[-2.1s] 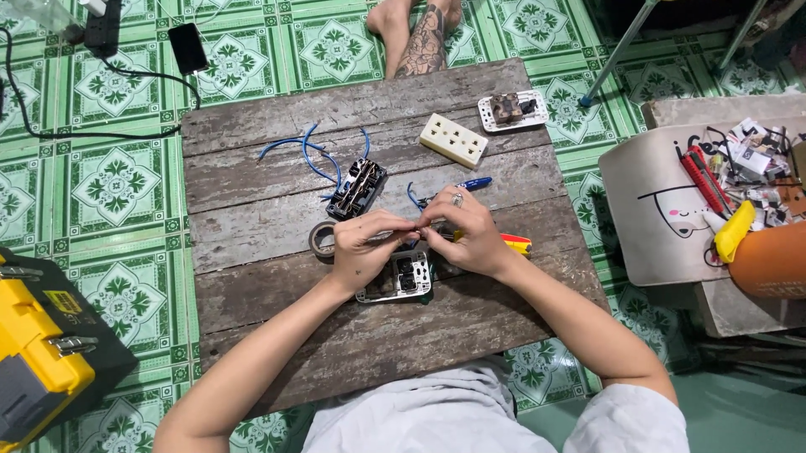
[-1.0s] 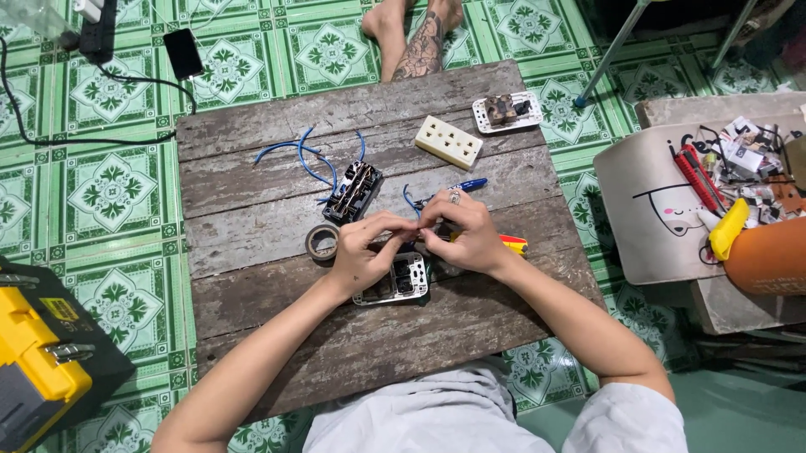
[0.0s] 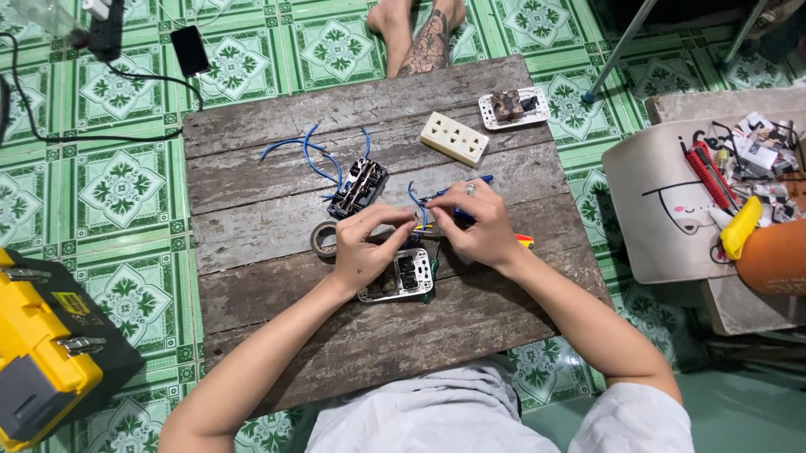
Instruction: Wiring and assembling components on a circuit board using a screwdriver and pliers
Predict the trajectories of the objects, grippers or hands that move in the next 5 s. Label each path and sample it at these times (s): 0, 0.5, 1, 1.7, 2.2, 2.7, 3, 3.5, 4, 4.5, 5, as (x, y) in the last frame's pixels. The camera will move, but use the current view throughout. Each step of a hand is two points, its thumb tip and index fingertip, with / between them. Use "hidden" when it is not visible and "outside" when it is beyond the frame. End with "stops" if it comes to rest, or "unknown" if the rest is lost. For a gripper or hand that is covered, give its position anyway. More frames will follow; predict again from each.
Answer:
black socket block with brass strips: (359, 187) (359, 187) (359, 187) (359, 187) (359, 187) (368, 188) (383, 190) (391, 195) (403, 195) (406, 202) (412, 205)
left hand: (415, 222)/(416, 216) (418, 224)/(419, 227) (416, 220)/(419, 220) (423, 224)/(421, 226) (385, 200)/(391, 195) (377, 203)/(372, 182) (387, 199)/(384, 176) (398, 207)/(386, 180) (407, 212)/(406, 192) (410, 216)/(414, 201) (417, 221)/(418, 198)
right hand: (434, 207)/(430, 210) (430, 217)/(431, 219) (428, 218)/(429, 218) (428, 226)/(428, 228) (429, 221)/(433, 224) (431, 219)/(427, 220) (433, 214)/(425, 216) (430, 214)/(427, 219) (430, 218)/(429, 219) (431, 217)/(428, 222) (433, 212)/(429, 218)

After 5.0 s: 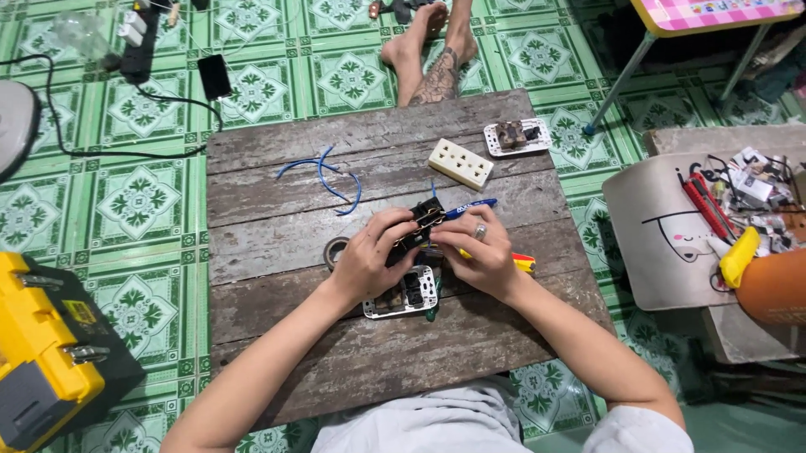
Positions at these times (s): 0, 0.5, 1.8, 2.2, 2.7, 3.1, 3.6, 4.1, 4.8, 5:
black socket block with brass strips: (416, 226) (419, 222) (405, 225) (398, 228) stops
left hand: (419, 243)/(421, 221) (420, 242)/(427, 223) (412, 238)/(412, 225) (416, 248)/(421, 248) (410, 258)/(422, 252) (410, 253)/(418, 251) (411, 255)/(418, 251) (385, 235)/(385, 230) (351, 205)/(358, 203) (347, 203)/(350, 198)
right hand: (435, 234)/(431, 240) (433, 237)/(432, 236) (432, 235)/(430, 241) (427, 250)/(426, 252) (423, 254)/(424, 233) (423, 253)/(423, 247) (423, 248)/(422, 254) (440, 226)/(439, 226) (429, 252)/(432, 254) (432, 248)/(435, 248)

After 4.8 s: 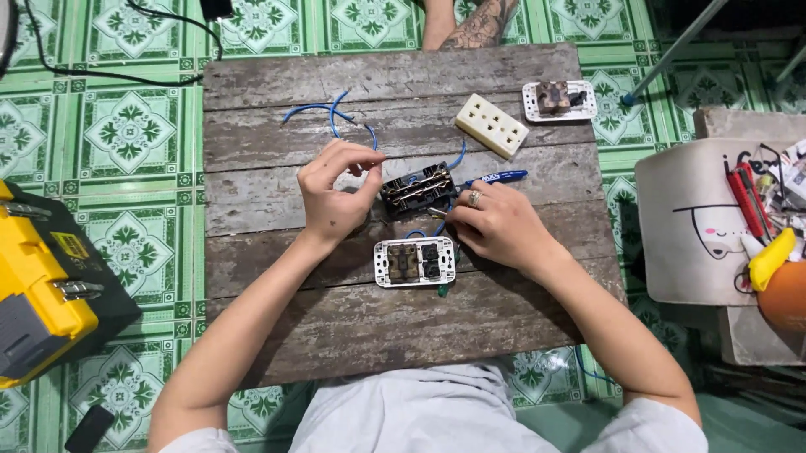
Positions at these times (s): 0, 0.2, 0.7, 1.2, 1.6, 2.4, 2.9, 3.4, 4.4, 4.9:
white switch plate with brown and black modules: (414, 262) (414, 262) (414, 262) (414, 262) (417, 269) (421, 267) (419, 265) (416, 263) (409, 275) (399, 292)
left hand: (375, 158)/(384, 157) (371, 155)/(376, 150) (334, 153)/(332, 151) (330, 151)/(334, 148) (328, 151)/(339, 148) (333, 154)/(342, 148) (336, 157)/(343, 150) stops
right hand: (453, 218)/(457, 220) (457, 214)/(461, 215) (450, 220)/(453, 219) (401, 226)/(403, 223) (409, 286)/(419, 245) (420, 281)/(423, 244) (421, 283)/(424, 242) (425, 283)/(421, 241) (417, 293)/(411, 254) (407, 308)/(395, 271)

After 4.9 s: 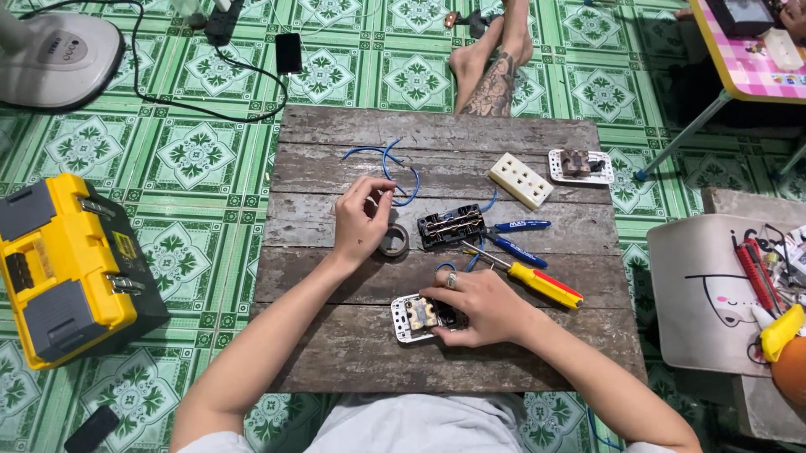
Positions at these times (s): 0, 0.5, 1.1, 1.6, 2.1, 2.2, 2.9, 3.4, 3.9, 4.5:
white switch plate with brown and black modules: (428, 315) (434, 293) (439, 301) stops
roll of black electrical tape: (392, 240) (392, 240) (392, 240) (392, 240) (392, 240) (392, 240) (393, 245) (394, 248) (402, 238) (431, 269)
left hand: (388, 191)/(395, 187) (389, 192)/(396, 188) (382, 189)/(385, 185) (412, 210)/(408, 209) (413, 214)/(413, 214) (420, 220)/(422, 219) (416, 248)/(433, 237) (395, 265)/(399, 231) (394, 258)/(415, 219) (443, 271)/(451, 260)
right hand: (435, 330)/(427, 295) (435, 307)/(430, 274) (515, 250)/(521, 217) (498, 300)/(489, 294) (492, 307)/(494, 303) (486, 293)/(490, 288) (475, 270)/(476, 268) (485, 262)/(483, 260) (492, 253)/(488, 251) (478, 258)/(473, 248)

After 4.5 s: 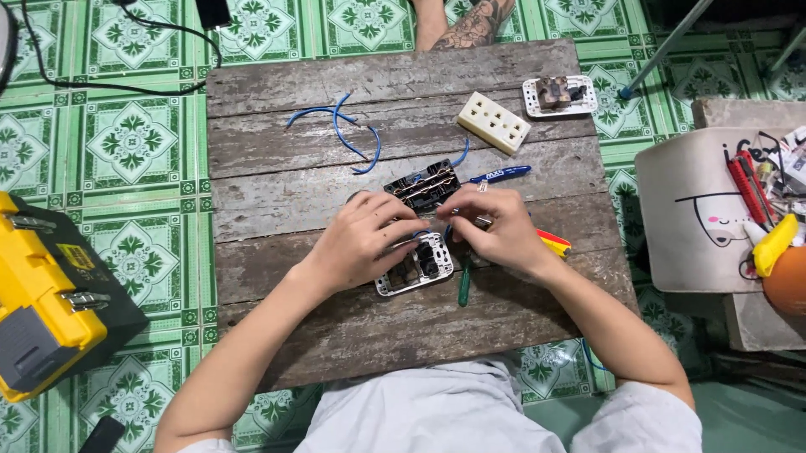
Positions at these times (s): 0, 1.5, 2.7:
right hand: (450, 217)/(442, 208) (439, 252)/(443, 253) (474, 204)/(467, 201)

